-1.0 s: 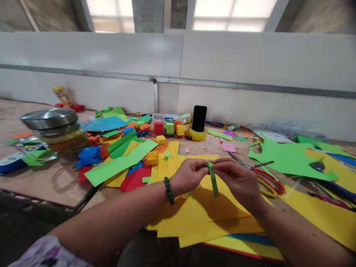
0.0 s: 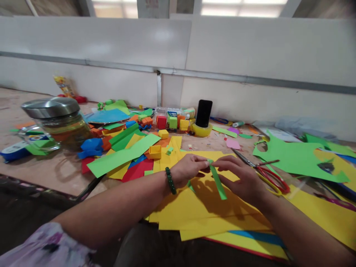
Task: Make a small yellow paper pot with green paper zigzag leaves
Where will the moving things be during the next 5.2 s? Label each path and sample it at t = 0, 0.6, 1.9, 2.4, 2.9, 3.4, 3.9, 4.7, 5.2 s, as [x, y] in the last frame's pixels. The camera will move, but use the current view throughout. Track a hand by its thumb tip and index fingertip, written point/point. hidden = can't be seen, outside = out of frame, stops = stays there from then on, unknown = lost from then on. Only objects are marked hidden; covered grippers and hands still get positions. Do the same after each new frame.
green zigzag-folded paper strip: [216, 178] [232, 180] [233, 166] [232, 165] [233, 165] [229, 160] [230, 162] [230, 165] [239, 164]
left hand: [216, 165]/[215, 171] [222, 162]/[218, 167] [223, 164]/[218, 167] [222, 162]/[215, 166] [217, 164]/[218, 167] [219, 163]/[220, 167] [219, 165]/[220, 172] [223, 172]/[223, 177] [226, 167]/[225, 171]
right hand: [218, 172]/[212, 165] [226, 171]/[220, 168] [218, 167]/[218, 169] [219, 167]/[218, 168] [218, 167]/[218, 172] [216, 168]/[215, 166] [216, 170]/[218, 169] [220, 172]/[222, 175] [225, 168]/[227, 172]

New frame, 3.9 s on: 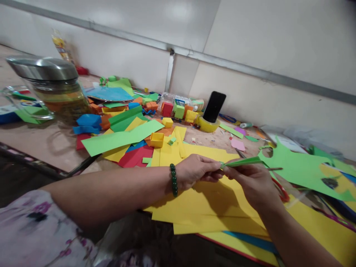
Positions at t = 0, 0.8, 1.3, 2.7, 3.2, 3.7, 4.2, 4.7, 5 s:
green zigzag-folded paper strip: [239, 163] [240, 166] [251, 167] [239, 168] [238, 164] [244, 169] [253, 168] [251, 162] [247, 160]
left hand: [227, 165]/[225, 171] [230, 172]/[229, 177] [237, 168]/[233, 172] [228, 178]/[222, 184] [225, 169]/[224, 177] [222, 167]/[221, 172] [236, 162]/[227, 171] [231, 154]/[224, 162] [229, 158]/[220, 153]
right hand: [222, 169]/[223, 168] [226, 172]/[228, 175] [234, 169]/[234, 173] [228, 173]/[226, 175] [226, 167]/[226, 167] [228, 168]/[227, 160] [237, 173]/[233, 163] [243, 168]/[238, 159] [241, 167]/[237, 161]

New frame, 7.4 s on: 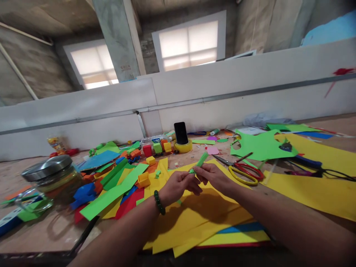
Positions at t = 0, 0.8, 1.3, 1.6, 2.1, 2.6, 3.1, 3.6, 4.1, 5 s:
green zigzag-folded paper strip: [199, 163] [199, 171] [193, 160] [186, 155] [185, 154] [202, 165] stops
left hand: [198, 174]/[199, 186] [196, 180]/[199, 181] [191, 171]/[185, 171] [187, 168]/[184, 165] [178, 163]/[183, 164] [193, 174]/[199, 180] [199, 176]/[203, 180] [196, 174]/[198, 172] [198, 174]/[191, 171] [197, 177]/[195, 174]
right hand: [193, 170]/[196, 179] [196, 179]/[193, 178] [230, 166]/[237, 169] [232, 165]/[233, 162] [217, 159]/[219, 160] [197, 170]/[199, 175] [194, 172]/[196, 174] [198, 175]/[200, 175] [196, 173]/[196, 178] [194, 174]/[199, 180]

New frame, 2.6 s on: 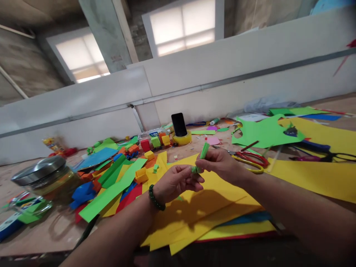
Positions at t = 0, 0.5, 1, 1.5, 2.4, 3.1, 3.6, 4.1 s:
left hand: [192, 167]/[199, 174] [199, 170]/[203, 173] [195, 168]/[198, 165] [198, 168]/[190, 164] [197, 171]/[194, 167] [197, 169]/[189, 164] [196, 171]/[198, 176] [193, 171]/[198, 174]
right hand: [196, 163]/[199, 169] [193, 165]/[195, 167] [197, 168]/[200, 168] [196, 167]/[195, 171] [193, 167]/[199, 173] [192, 170]/[196, 173] stops

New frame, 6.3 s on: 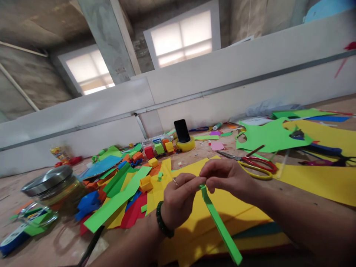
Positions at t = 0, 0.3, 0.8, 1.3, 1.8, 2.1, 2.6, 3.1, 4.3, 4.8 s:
green zigzag-folded paper strip: [217, 219] [218, 221] [213, 216] [205, 203] [192, 193] [200, 199] [201, 190] [201, 162] [211, 179] [195, 164]
left hand: [197, 186]/[209, 181] [199, 190]/[213, 184] [205, 188]/[213, 188] [206, 179]/[210, 182] [201, 175]/[203, 183] [206, 177]/[209, 181] [200, 179]/[204, 176] [200, 175]/[204, 177] [198, 179]/[203, 177] [197, 174]/[200, 178]
right hand: [207, 180]/[206, 177] [207, 189]/[208, 184] [205, 183]/[208, 183] [206, 177]/[208, 180] [203, 174]/[204, 178] [202, 175]/[205, 178] [204, 179]/[197, 179] [197, 172]/[202, 178] [203, 182]/[203, 175] [209, 166]/[210, 169]

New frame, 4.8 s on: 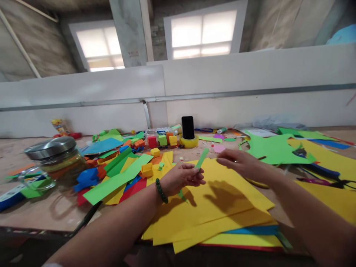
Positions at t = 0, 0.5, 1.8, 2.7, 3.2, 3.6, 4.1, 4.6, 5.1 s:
green zigzag-folded paper strip: [201, 159] [193, 151] [187, 146] [215, 187] [219, 180] [212, 166] stops
scissors with red and yellow handles: [253, 180] hidden [255, 167] [240, 188] [240, 188] [231, 188] stops
left hand: [202, 169]/[203, 174] [191, 160]/[194, 165] [191, 156]/[194, 157] [201, 180]/[211, 175] [207, 183]/[212, 186] [206, 177]/[212, 184] [202, 182]/[212, 182] [206, 178]/[212, 182] [208, 175]/[211, 184]

